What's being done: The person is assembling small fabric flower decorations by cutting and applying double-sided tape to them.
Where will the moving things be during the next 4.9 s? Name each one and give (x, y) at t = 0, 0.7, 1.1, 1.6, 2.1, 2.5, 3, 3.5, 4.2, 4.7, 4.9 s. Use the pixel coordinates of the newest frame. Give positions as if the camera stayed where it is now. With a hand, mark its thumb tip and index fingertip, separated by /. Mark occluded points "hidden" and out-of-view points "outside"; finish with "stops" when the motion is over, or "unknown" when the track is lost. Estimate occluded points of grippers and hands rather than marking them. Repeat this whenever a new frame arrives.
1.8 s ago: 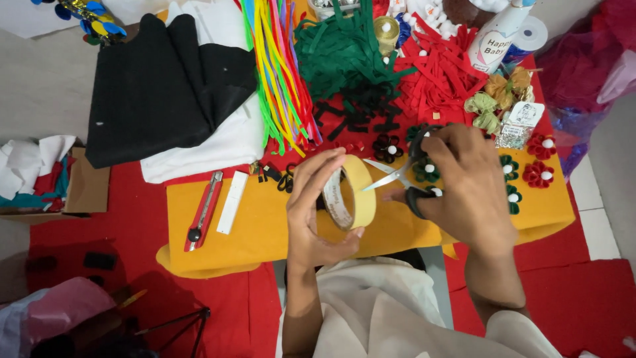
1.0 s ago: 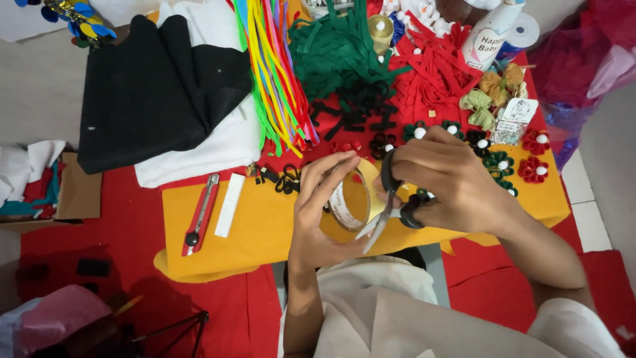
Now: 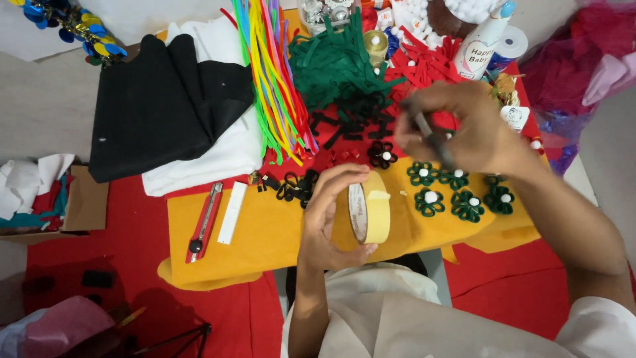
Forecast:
roll of yellow double-sided tape: (369, 208) (361, 198) (362, 198) (354, 203) (283, 223) stops
black-handled scissors: hidden (406, 180) (402, 177) (390, 168) (398, 167) (411, 233) (383, 220) (375, 219) stops
small cut piece of tape: hidden hidden hidden (362, 188) (363, 182) (363, 249) (338, 216) (326, 176) (319, 149) (337, 145) (332, 160)
red felt petal strip: hidden hidden hidden hidden hidden (364, 185) (364, 185) (368, 178) (374, 169) (370, 178) (370, 186)
left hand: (377, 239)/(366, 179) (373, 227)/(351, 167) (375, 226)/(353, 166) (365, 233)/(349, 170) (313, 234)/(278, 195) (359, 244)/(365, 240) (324, 210)/(334, 213) (309, 194)/(318, 179) (330, 186)/(311, 149) (370, 196)/(328, 145) (356, 192)/(323, 157)
right hand: (398, 143)/(404, 143) (418, 242)/(426, 187) (410, 232)/(437, 184) (399, 205)/(441, 175) (393, 211)/(438, 190) (414, 278)/(429, 234) (395, 237)/(391, 207) (362, 182)/(359, 181) (379, 162)/(380, 150) (379, 168)/(384, 162) (382, 178)/(383, 172)

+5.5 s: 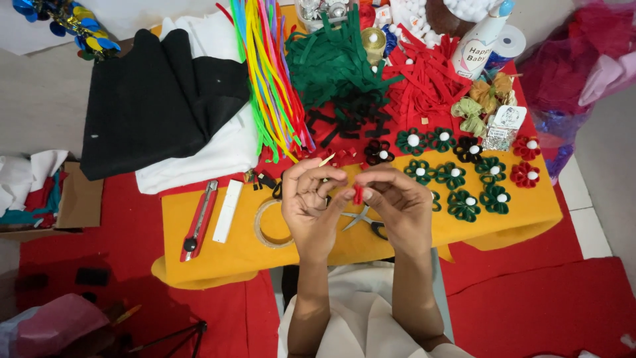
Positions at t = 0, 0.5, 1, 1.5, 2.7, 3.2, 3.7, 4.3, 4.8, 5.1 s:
small cut piece of tape: (326, 160) (331, 163) (337, 170) (367, 174) (374, 205) (371, 203) hidden hidden hidden hidden
red felt petal strip: (358, 194) (359, 186) (360, 198) (374, 212) (363, 216) (366, 212) (367, 214) (383, 193) (377, 160) (359, 158)
left hand: (354, 188)/(316, 159) (367, 196)/(322, 162) (369, 202)/(328, 168) (381, 214)/(332, 153) (370, 222)/(334, 172) (372, 216)/(329, 177) (371, 220)/(322, 182) (374, 234)/(348, 195) (321, 208)/(291, 170) (295, 199)/(272, 170)
right hand: (360, 189)/(359, 179) (366, 182)/(363, 177) (368, 171)/(365, 160) (373, 168)/(371, 171) (369, 212)/(371, 193) (374, 207)/(377, 201) (376, 207)/(377, 205) (392, 188)/(390, 187) (379, 153)/(373, 155) (350, 156)/(350, 156)

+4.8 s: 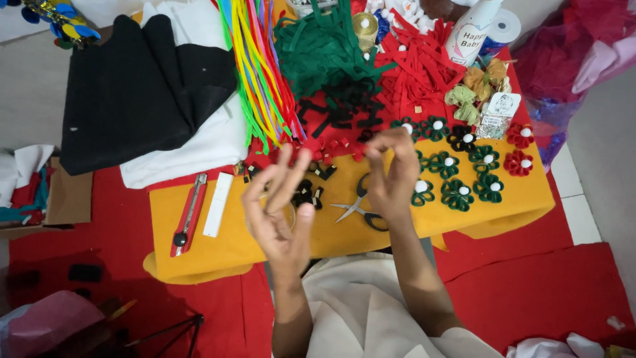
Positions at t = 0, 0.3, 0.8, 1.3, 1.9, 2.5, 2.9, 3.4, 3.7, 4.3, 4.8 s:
roll of yellow double-sided tape: (274, 214) (274, 214) (273, 216) (254, 222) (247, 219) stops
black-handled scissors: (361, 209) (361, 209) (352, 204) (358, 215) (362, 215) (361, 219) (361, 224) (363, 231) (400, 127) (394, 60) (394, 60)
red felt petal strip: (370, 151) (352, 149) (359, 158) stops
bunch of black felt petal loops: (309, 185) (309, 185) (309, 185) (309, 185) (294, 174) (286, 171) (280, 165) (270, 172) (278, 165) (270, 172) (270, 172)
left hand: (312, 202)/(279, 163) (285, 193)/(260, 163) (290, 233)/(261, 194) (295, 222)/(269, 184) (318, 197)/(329, 186) (310, 214)/(315, 188) (292, 185)/(292, 177) (326, 176)/(316, 163) (290, 182)/(285, 168) (321, 184)/(315, 185) (339, 192)/(333, 188)
right hand: (371, 144)/(366, 146) (342, 148)/(343, 147) (349, 192)/(347, 185) (362, 220)/(367, 211) (362, 221)/(368, 213) (360, 223)/(363, 218) (356, 228)/(363, 222) (356, 228)/(358, 218) (414, 114)/(421, 117) (366, 157)/(363, 149) (361, 166)/(357, 155)

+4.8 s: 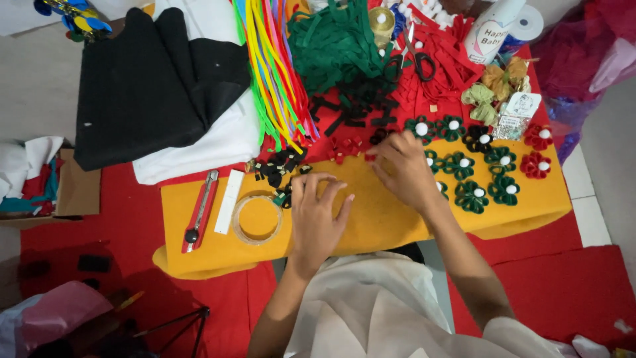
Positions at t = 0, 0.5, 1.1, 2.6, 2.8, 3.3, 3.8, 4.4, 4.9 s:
red felt petal strip: (370, 157) (352, 194) stops
red felt petal loop: hidden hidden hidden hidden hidden hidden hidden (356, 141) (367, 167)
left hand: (350, 192)/(345, 188) (353, 204)/(350, 185) (348, 200)/(354, 187) (350, 201)/(351, 192) (353, 199)/(353, 189) (353, 198)/(357, 187) (350, 197)/(359, 181) (348, 199)/(356, 183) (350, 202)/(352, 184)
right hand: (372, 165)/(368, 154) (361, 201)/(356, 188) (358, 199)/(353, 188) (365, 195)/(363, 187) (360, 195)/(363, 188) (365, 195)/(363, 189) (363, 196)/(360, 186) (369, 151)/(361, 145) (366, 176)/(365, 163)

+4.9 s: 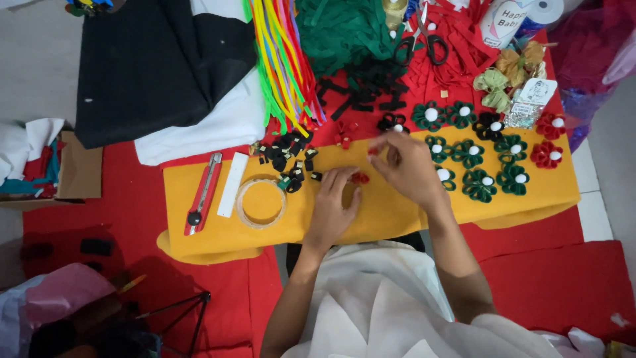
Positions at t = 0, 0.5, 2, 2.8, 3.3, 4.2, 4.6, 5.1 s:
red felt petal loop: (374, 151) (374, 173) stops
right hand: (373, 161)/(373, 148) (381, 174)/(376, 170) (374, 181)/(368, 170) (374, 170)/(369, 169) (370, 179)/(366, 170) (361, 131)/(353, 123) (372, 152)/(370, 148) (358, 133)/(359, 131)

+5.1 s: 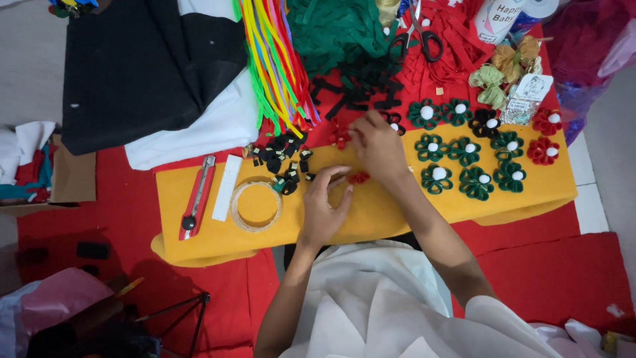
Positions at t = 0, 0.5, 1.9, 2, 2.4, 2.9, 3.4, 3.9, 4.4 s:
red felt petal loop: (347, 133) (350, 164) (356, 174) (357, 174) (352, 175) (351, 175) (353, 174) (349, 175) (348, 174)
left hand: (350, 186)/(349, 167) (345, 183)/(344, 163) (350, 181)/(358, 170) (352, 182)/(358, 171) (352, 183)/(357, 166) (354, 185)/(355, 165) (352, 185)/(352, 181) (344, 184)/(352, 168) (341, 191)/(351, 169)
right hand: (353, 132)/(353, 130) (359, 165)/(361, 166) (363, 183)/(362, 171) (365, 182)/(362, 171) (363, 184)/(361, 170) (364, 186)/(363, 171) (363, 184)/(362, 172) (361, 185)/(359, 171) (347, 150)/(352, 145)

